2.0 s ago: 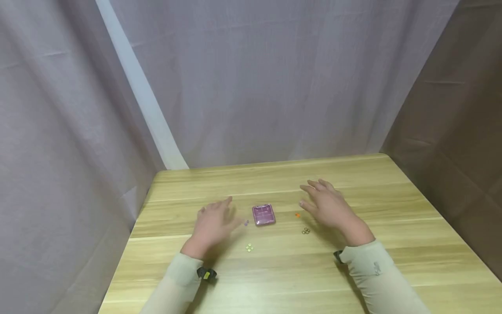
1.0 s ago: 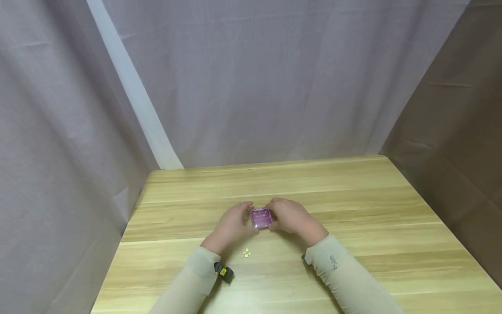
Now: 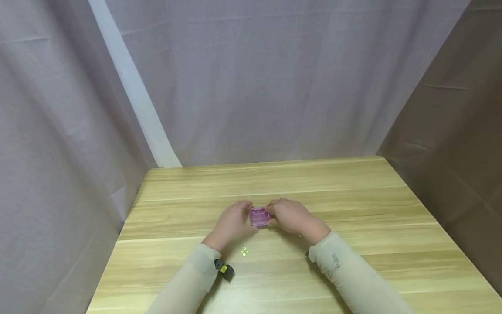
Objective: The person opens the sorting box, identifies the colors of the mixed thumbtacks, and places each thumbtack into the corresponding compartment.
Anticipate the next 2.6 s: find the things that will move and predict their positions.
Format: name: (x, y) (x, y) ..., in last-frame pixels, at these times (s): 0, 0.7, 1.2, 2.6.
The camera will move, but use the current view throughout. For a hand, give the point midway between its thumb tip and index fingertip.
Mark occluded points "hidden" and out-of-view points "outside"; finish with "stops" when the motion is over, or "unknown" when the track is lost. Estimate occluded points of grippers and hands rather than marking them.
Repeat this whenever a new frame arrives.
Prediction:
right hand: (274, 217) (274, 210) (275, 203) (305, 213)

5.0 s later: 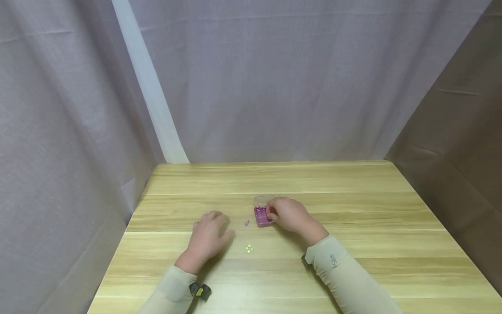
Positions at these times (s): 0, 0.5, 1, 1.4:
right hand: (277, 215) (277, 215) (277, 216) (288, 213)

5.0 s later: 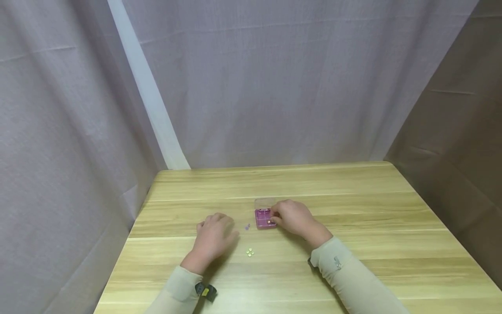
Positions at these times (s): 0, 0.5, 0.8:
right hand: (279, 219) (283, 219) (294, 222)

